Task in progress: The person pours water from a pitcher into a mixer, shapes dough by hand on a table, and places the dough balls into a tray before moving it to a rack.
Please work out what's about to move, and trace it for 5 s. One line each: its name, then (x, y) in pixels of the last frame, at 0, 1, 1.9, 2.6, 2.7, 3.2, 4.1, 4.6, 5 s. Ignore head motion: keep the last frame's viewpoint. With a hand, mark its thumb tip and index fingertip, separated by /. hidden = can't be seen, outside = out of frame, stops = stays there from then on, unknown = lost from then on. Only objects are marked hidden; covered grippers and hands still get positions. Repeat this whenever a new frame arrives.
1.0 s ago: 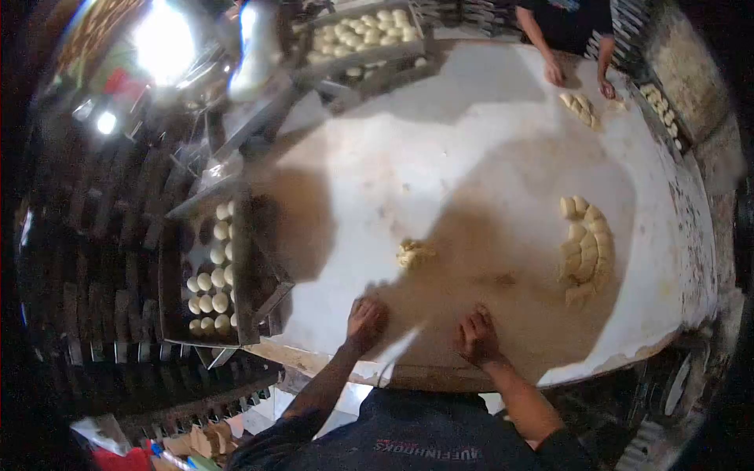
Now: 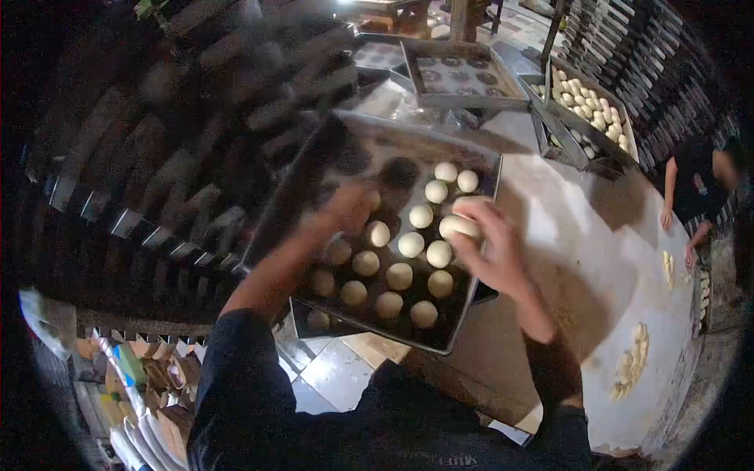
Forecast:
round dough ball: (372, 201) hidden hidden hidden hidden hidden (398, 207) hidden hidden
small dough portion: hidden (620, 365) (546, 391) hidden hidden hidden (407, 181) hidden hidden
pale dough piece: hidden hidden hidden (632, 364) (632, 364) (632, 364) hidden hidden (616, 362)
left hand: (370, 208)/(378, 187) (621, 361)/(621, 350) (517, 360)/(519, 350) (506, 368)/(510, 360) (519, 344)/(521, 336) (525, 314)/(523, 310) (375, 192)/(387, 169) (615, 317)/(631, 295) (634, 360)/(634, 343)
right hand: (459, 232)/(463, 214) (595, 406)/(595, 409) (562, 393)/(562, 393) (553, 394)/(561, 384) (577, 376)/(583, 370) (596, 351)/(596, 354) (410, 186)/(413, 173) (585, 358)/(584, 362) (594, 408)/(595, 410)

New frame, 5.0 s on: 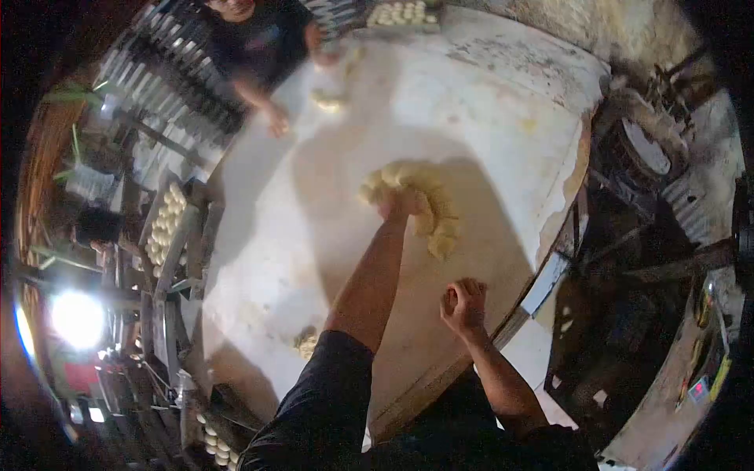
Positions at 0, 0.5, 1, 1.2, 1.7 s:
pale dough piece: hidden (346, 346) (321, 418) hidden hidden
pale dough piece: (421, 207) (358, 323) (365, 377) (409, 340) hidden
left hand: (415, 185)/(395, 182) (349, 332)/(337, 334) (325, 414)/(320, 407) (333, 426)/(330, 423) (349, 404)/(344, 399)
right hand: (446, 294)/(452, 290) (431, 304)/(437, 298) (354, 390)/(361, 373) (396, 354)/(401, 339) (400, 356)/(394, 342)

